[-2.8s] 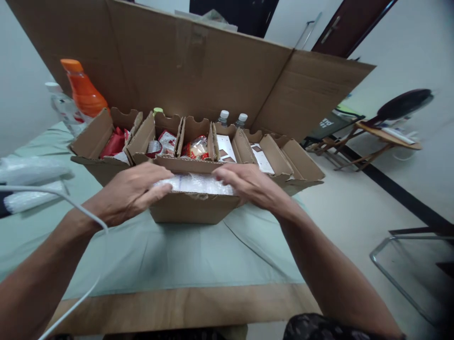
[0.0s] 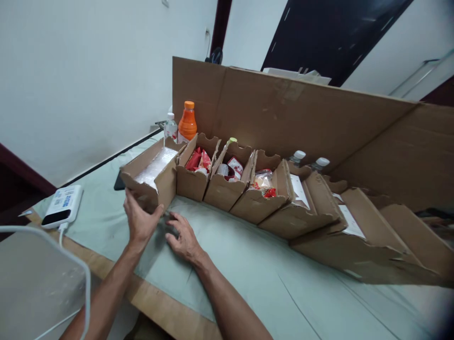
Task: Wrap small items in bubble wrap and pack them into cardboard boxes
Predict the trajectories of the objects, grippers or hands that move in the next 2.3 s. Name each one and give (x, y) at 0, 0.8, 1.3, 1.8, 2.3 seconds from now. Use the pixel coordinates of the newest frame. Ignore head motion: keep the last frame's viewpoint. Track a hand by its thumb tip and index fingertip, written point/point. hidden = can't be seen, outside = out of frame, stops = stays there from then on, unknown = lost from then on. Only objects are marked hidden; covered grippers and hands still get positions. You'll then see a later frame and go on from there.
open cardboard box: (155, 178) (168, 162) stops
bubble wrap sheet: (157, 165) (173, 149) stops
left hand: (162, 204)/(128, 186) (175, 196)/(165, 182) (187, 219)/(185, 207) (183, 294)/(190, 267) (158, 304)/(167, 283)
right hand: (166, 236)/(163, 223) (169, 231)/(163, 231) (146, 304)/(148, 282) (220, 310)/(223, 284) (223, 335)/(224, 307)

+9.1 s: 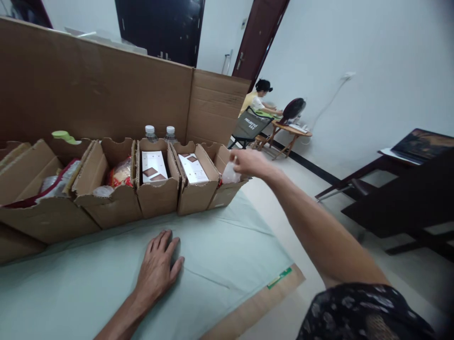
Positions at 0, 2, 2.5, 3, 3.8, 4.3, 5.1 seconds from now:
bubble wrap sheet: (230, 174) (144, 307) (139, 307) (129, 318) stops
bubble wrap sheet: hidden hidden hidden hidden (102, 302) outside (119, 275)
left hand: (175, 255)/(177, 240) (84, 303)/(90, 274) (71, 317)/(85, 290) (61, 312)/(79, 287) (72, 338)/(98, 281) outside/(87, 328) (105, 305)/(116, 284)
right hand: (238, 168)/(230, 161) (213, 179)/(208, 177) (189, 182)/(188, 186) unknown

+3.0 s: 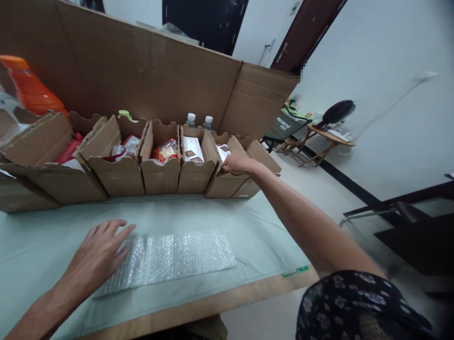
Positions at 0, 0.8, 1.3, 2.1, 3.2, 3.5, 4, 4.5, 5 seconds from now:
bubble wrap sheet: hidden (163, 239) (153, 260) (166, 228) stops
bubble wrap sheet: hidden hidden hidden hidden hidden hidden (187, 219) (164, 251) (173, 274)
left hand: (125, 244)/(134, 232) (147, 254)/(155, 227) (139, 274)/(151, 254) (154, 248)/(161, 236) (160, 250)/(166, 243) (160, 251)/(166, 243) (155, 253)/(149, 223) (130, 263)/(134, 228) (137, 267)/(140, 240)

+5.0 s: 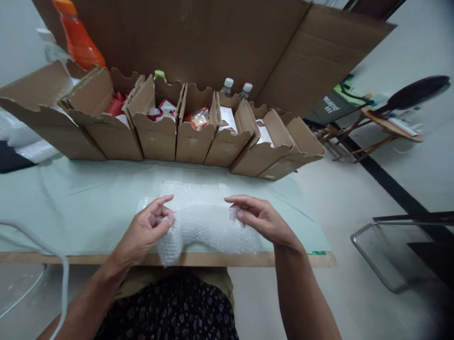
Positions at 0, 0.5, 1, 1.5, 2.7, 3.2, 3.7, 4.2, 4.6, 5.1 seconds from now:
bubble wrap sheet: (204, 230) (199, 217) (199, 217) (199, 217) (199, 217) (199, 217) (199, 217) hidden hidden hidden
bubble wrap sheet: hidden hidden hidden (208, 103) (185, 230) (195, 204) stops
bubble wrap sheet: (154, 112) (154, 112) (154, 112) (154, 112) (154, 112) (154, 112) (154, 112) (164, 124) (180, 144) (185, 222)
left hand: (176, 217)/(176, 199) (180, 215)/(190, 207) (183, 219)/(192, 212) (183, 217)/(192, 209) (173, 237)/(185, 212) (155, 207)/(144, 193) (190, 222)/(193, 205) (193, 223)/(193, 203) (168, 210)/(181, 194) (171, 223)/(172, 217)
right hand: (233, 212)/(222, 201) (234, 162)/(229, 160) (187, 129)/(188, 127) (222, 109)/(225, 114) (216, 224)/(209, 207) (236, 202)/(244, 194) (216, 145)/(211, 142) (155, 111)/(152, 107) (192, 155)/(187, 158) (215, 232)/(212, 214)

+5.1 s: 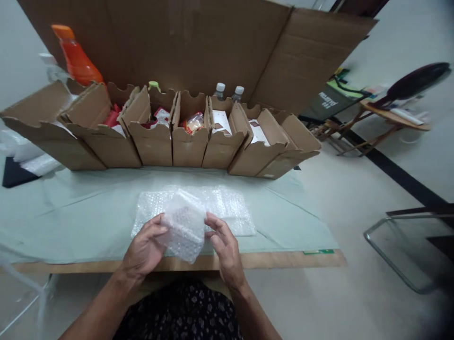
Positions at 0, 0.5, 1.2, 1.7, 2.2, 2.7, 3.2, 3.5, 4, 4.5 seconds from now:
bubble wrap sheet: (182, 225) (196, 233) (193, 211) stops
bubble wrap sheet: (118, 129) (118, 129) (118, 129) (142, 153) (178, 187) (190, 231) (199, 252) (192, 264) (176, 276) (170, 259)
left hand: (168, 227)/(170, 221) (166, 233)/(165, 235) (177, 224)/(189, 217) (180, 224)/(189, 214) (163, 227)/(143, 194) (186, 227)/(180, 208) (187, 249)/(191, 246) (162, 260)/(171, 272) unknown
right hand: (212, 233)/(210, 216) (228, 220)/(227, 221) (222, 195)/(219, 185) (110, 118)/(107, 122) (193, 174)/(201, 180) (202, 223)/(204, 208) (213, 263)/(218, 216) (229, 243)/(226, 220) (222, 248)/(213, 231) (234, 224)/(233, 229)

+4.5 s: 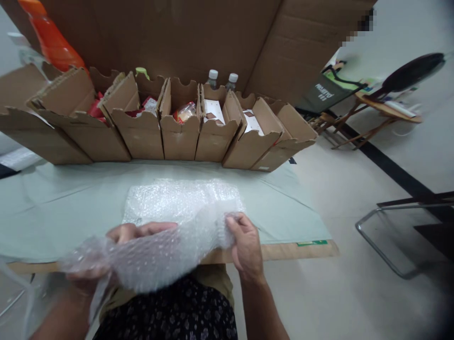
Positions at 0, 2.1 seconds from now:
bubble wrap sheet: (156, 253) (182, 203)
left hand: (124, 247)/(128, 253) (173, 218)/(173, 191)

